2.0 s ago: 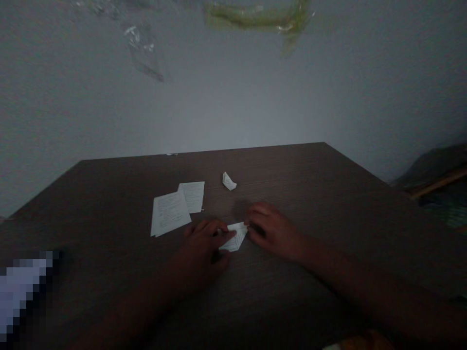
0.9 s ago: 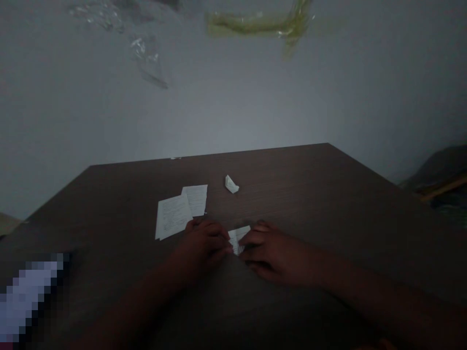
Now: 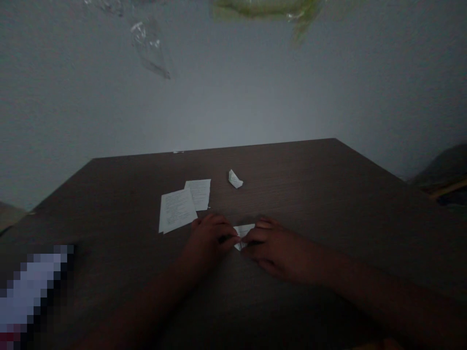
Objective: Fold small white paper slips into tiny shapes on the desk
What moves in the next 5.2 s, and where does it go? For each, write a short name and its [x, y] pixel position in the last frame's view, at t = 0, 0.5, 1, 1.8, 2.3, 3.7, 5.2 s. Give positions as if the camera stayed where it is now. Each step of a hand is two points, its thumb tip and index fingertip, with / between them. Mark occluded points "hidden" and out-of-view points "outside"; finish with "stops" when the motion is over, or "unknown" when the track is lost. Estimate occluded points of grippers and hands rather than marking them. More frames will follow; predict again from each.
folded white paper slip: [242, 235] [240, 236] [240, 237] [241, 235] [240, 236] [241, 235] [239, 244]
left hand: [232, 238]/[234, 242] [225, 244]/[234, 237] [226, 242]/[236, 241] [227, 246]/[235, 237] [229, 246]/[236, 238] [225, 241]/[231, 234] [222, 247]/[236, 248]
right hand: [253, 259]/[242, 260] [251, 263]/[248, 262] [250, 262]/[240, 257] [253, 259]/[237, 255] [256, 253]/[233, 242] [253, 258]/[243, 259] [254, 253]/[245, 249]

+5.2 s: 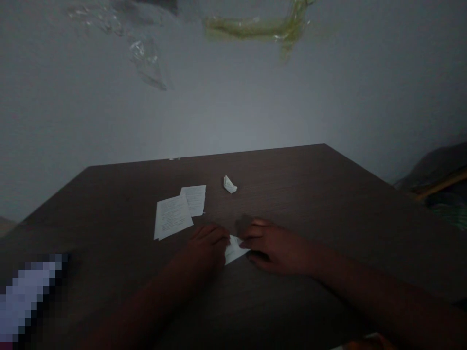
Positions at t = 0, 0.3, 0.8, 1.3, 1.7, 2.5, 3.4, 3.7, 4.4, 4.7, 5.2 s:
folded white paper slip: [234, 249] [235, 253] [235, 253] [237, 254] [237, 254] [233, 243] [238, 239] [239, 241] [240, 240] [239, 234] [240, 235]
left hand: [218, 252]/[231, 253] [227, 266]/[238, 251] [223, 266]/[238, 250] [220, 262]/[234, 256] [229, 251]/[235, 251] [224, 242]/[227, 241] [222, 256]/[239, 252] [216, 264]/[238, 258] [215, 267]/[238, 256] [217, 271]/[240, 259] [224, 257]/[238, 248]
right hand: [248, 257]/[240, 254] [245, 259]/[244, 256] [243, 259]/[242, 255] [242, 260]/[245, 256] [240, 249]/[242, 252] [241, 260]/[228, 249] [241, 247]/[240, 245] [243, 240]/[241, 238] [245, 229]/[244, 230] [242, 235]/[243, 239] [243, 239]/[245, 243]

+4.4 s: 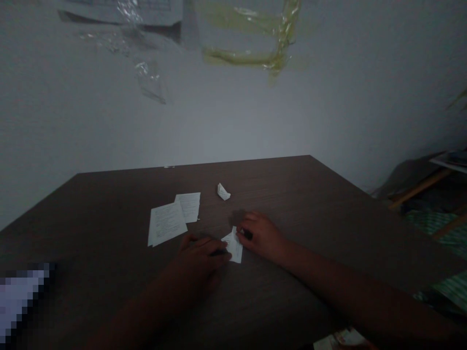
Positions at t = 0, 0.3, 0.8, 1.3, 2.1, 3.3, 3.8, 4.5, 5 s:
folded white paper slip: [233, 246] [233, 239] [234, 241] [233, 241] [235, 244] [237, 244] [240, 244] [238, 252] [237, 255]
left hand: [208, 273]/[231, 261] [210, 278]/[233, 264] [217, 262]/[231, 253] [212, 269]/[233, 256] [228, 275]/[240, 264] [229, 280]/[241, 259] [233, 298]/[245, 267] [228, 281]/[243, 255] [225, 264]/[232, 263]
right hand: [238, 235]/[237, 236] [235, 241]/[236, 245] [236, 245]/[238, 249] [236, 248]/[234, 248] [236, 249]/[228, 231] [239, 242]/[235, 231] [240, 241]/[240, 232] [246, 250]/[240, 246] [241, 260]/[239, 249]

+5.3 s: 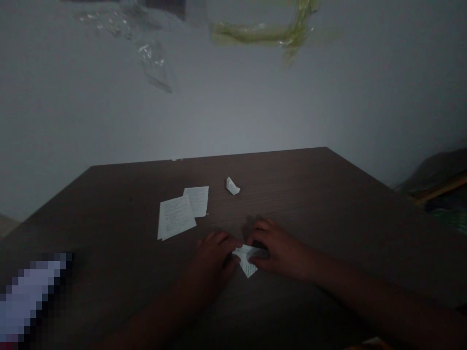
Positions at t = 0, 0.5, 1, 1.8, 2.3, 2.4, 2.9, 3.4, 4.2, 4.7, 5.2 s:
folded white paper slip: [247, 259] [248, 259] [246, 259] [242, 247] [242, 246] [241, 246] [242, 245] [237, 242] stops
left hand: [229, 257]/[241, 250] [228, 259]/[240, 250] [226, 258]/[240, 250] [222, 259]/[238, 259] [225, 261]/[227, 268] [226, 261]/[228, 266] [229, 253]/[230, 260] [228, 249]/[229, 257] [226, 248]/[229, 255] [227, 249]/[230, 254] [225, 252]/[231, 248]
right hand: [252, 262]/[247, 250] [252, 266]/[245, 252] [253, 262]/[246, 254] [252, 254]/[252, 258] [256, 251]/[257, 257] [256, 252]/[257, 258] [249, 244]/[251, 244] [242, 263]/[241, 259] [245, 265]/[241, 259] [248, 264]/[237, 256] [251, 264]/[234, 253]

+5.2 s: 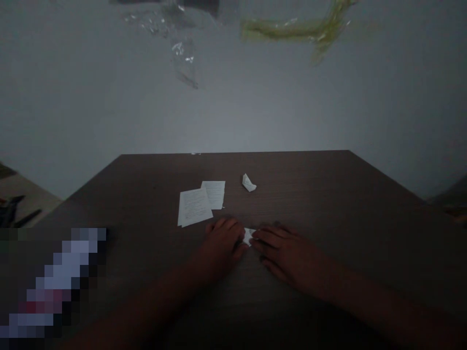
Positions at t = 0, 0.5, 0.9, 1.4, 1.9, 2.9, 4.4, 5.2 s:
left hand: [239, 244]/[245, 242] [233, 250]/[246, 235] [233, 250]/[247, 237] [234, 250]/[247, 236] [234, 249]/[250, 235] [239, 245]/[245, 244] [238, 236]/[247, 231] [238, 234]/[246, 231]
right hand: [264, 260]/[247, 247] [263, 261]/[247, 246] [258, 261]/[247, 247] [269, 230]/[266, 226] [259, 244]/[253, 235] [262, 242]/[262, 241] [266, 230]/[268, 235] [267, 239]/[267, 237]

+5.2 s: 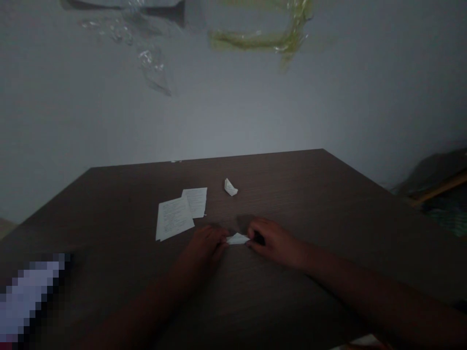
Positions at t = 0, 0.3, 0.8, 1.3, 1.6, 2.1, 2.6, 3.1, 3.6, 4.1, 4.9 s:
folded white paper slip: [237, 239] [238, 239] [237, 240] [236, 235] [236, 238] [237, 238] [239, 248] [238, 249] [233, 247] [232, 250] [237, 235]
left hand: [222, 243]/[230, 238] [223, 245]/[231, 242] [222, 245]/[230, 245] [222, 241]/[228, 243] [225, 246]/[229, 249] [228, 260]/[232, 254] [226, 255]/[233, 256] [229, 254]/[242, 247] [229, 249]/[237, 246] [230, 251]/[237, 250] [225, 243]/[224, 237]
right hand: [251, 244]/[251, 242] [253, 243]/[251, 244] [251, 241]/[248, 243] [244, 239]/[243, 242] [246, 246]/[244, 244] [245, 255]/[249, 257] [248, 247]/[246, 243] [247, 255]/[244, 250] [247, 246]/[243, 249] [241, 258]/[242, 258] [247, 242]/[248, 233]

